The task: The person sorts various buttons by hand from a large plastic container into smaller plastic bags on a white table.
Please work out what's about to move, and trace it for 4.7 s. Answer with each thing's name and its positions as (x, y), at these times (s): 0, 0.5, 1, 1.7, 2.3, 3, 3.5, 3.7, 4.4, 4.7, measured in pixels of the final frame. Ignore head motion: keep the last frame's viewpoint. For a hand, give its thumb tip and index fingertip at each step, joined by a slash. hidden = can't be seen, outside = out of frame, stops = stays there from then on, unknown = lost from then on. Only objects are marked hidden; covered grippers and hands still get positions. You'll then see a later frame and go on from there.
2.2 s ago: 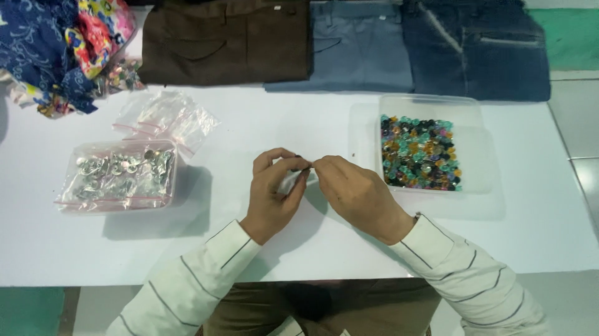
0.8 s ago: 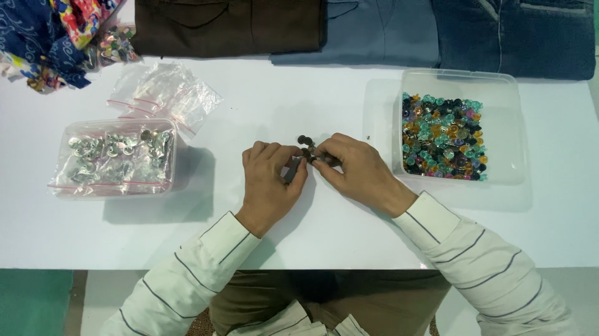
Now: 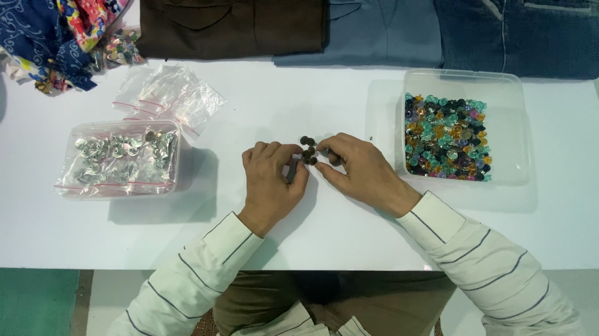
handful of metallic buttons: hidden hidden hidden hidden hidden hidden hidden hidden (458, 100) (445, 103)
left hand: (301, 164)/(302, 155) (299, 164)/(298, 142) (298, 164)/(301, 145) (297, 169)/(306, 152) (417, 152)/(432, 151) (450, 110)/(461, 101) (442, 113)/(457, 106) (443, 114)/(458, 105) (462, 102)/(470, 93) (453, 106)/(467, 91)
right hand: (320, 165)/(318, 152) (321, 161)/(317, 140) (323, 165)/(317, 143) (333, 174)/(324, 142) (455, 142)/(456, 122) (482, 107)/(469, 99) (454, 152)/(454, 150) (473, 133)/(457, 121) (478, 106)/(476, 81) (462, 129)/(460, 119)

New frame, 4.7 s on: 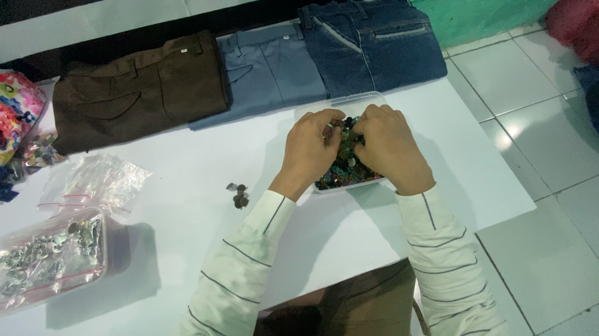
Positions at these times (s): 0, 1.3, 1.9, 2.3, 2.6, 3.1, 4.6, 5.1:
right hand: (358, 143)/(354, 136) (369, 122)/(368, 118) (369, 116)/(354, 105) (367, 143)/(362, 143) (356, 146)/(353, 149) (358, 139)/(351, 134) (367, 145)/(365, 148) (366, 144)/(361, 145)

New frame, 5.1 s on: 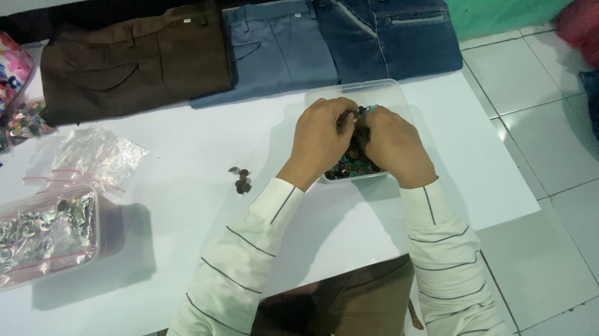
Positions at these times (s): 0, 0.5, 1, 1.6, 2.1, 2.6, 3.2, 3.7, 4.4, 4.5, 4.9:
right hand: (375, 135)/(369, 136) (372, 123)/(366, 122) (373, 134)/(371, 138) (370, 131)/(368, 138) (369, 129)/(361, 125) (366, 109)/(357, 105) (365, 109)/(364, 98) (370, 123)/(361, 109) (374, 130)/(364, 123) (375, 129)/(365, 120) (367, 129)/(363, 121)

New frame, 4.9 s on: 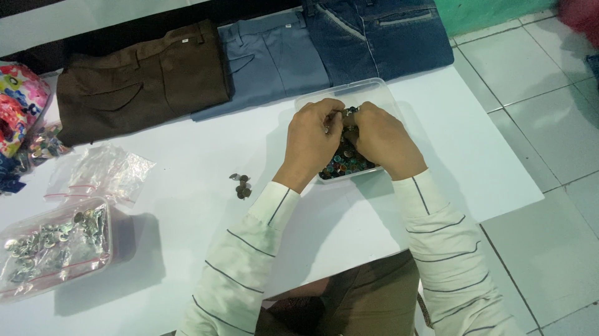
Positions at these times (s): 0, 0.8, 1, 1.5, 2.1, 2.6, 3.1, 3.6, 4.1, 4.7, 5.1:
handful of metallic buttons: (330, 119) (339, 105) (341, 103) (331, 110) (253, 214) (243, 219) (240, 217) (239, 215) (241, 217) (241, 218) (240, 222)
left hand: (337, 117)/(342, 107) (335, 106)/(338, 95) (335, 106)/(340, 94) (324, 118)/(329, 104) (251, 218)/(250, 208) (237, 225)/(240, 218) (240, 224)/(238, 215) (237, 221)/(233, 201) (224, 218)/(218, 186) (239, 223)/(236, 217) (230, 221)/(227, 212)
right hand: (358, 130)/(354, 123) (349, 97)/(343, 98) (349, 100)/(339, 95) (337, 111)/(334, 95) (261, 217)/(252, 215) (259, 211)/(258, 205) (248, 219)/(241, 211) (245, 217)/(240, 208) (244, 233)/(242, 180) (244, 219)/(241, 208) (245, 215)/(242, 208)

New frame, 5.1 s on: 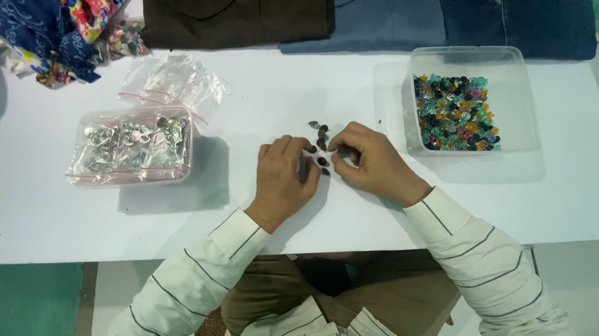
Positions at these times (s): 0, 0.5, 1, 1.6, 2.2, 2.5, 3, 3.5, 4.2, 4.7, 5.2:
small cluster of dark metallic buttons: (320, 138) (320, 140) (320, 145) (315, 125) (305, 120) (300, 117) stops
small clear zip bag: (198, 89) (198, 89) (198, 89) (198, 89) (198, 89) (198, 89) (209, 89) (296, 54) (302, 51) (293, 72) (292, 64)
left hand: (310, 161)/(311, 151) (311, 166)/(313, 154) (309, 164)/(308, 123) (317, 137)/(316, 110) (287, 108)/(278, 95) (294, 104)/(285, 91) (293, 98)/(285, 89) (273, 68)/(275, 73) (288, 70)/(291, 72) (293, 75)/(298, 83) (287, 74)/(290, 73)
right hand: (331, 159)/(329, 151) (335, 158)/(325, 154) (336, 175)/(327, 125) (319, 133)/(315, 117) (281, 113)/(272, 102) (227, 122)/(224, 99) (221, 100)/(222, 102) (300, 65)/(302, 68) (288, 64)/(291, 60) (300, 64)/(297, 74) (293, 76)/(290, 71)

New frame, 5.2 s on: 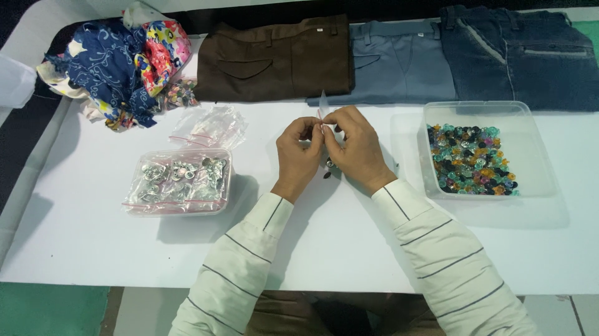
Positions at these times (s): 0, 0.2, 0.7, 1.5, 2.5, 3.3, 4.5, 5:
small clear zip bag: (323, 117) (318, 119) (315, 119) (316, 126) (323, 128) (321, 138) (329, 131) (329, 127)
left hand: (319, 125)/(322, 124) (320, 128)/(321, 125) (318, 126)/(322, 125) (323, 123)/(324, 129) (322, 137)/(319, 115) (323, 132)/(324, 129) (338, 143)/(325, 112) (334, 136)/(321, 115)
right hand: (325, 127)/(323, 124) (323, 133)/(320, 122) (324, 134)/(319, 122) (326, 134)/(319, 122) (333, 124)/(330, 116) (323, 142)/(323, 133) (332, 122)/(335, 119) (342, 115)/(338, 118)

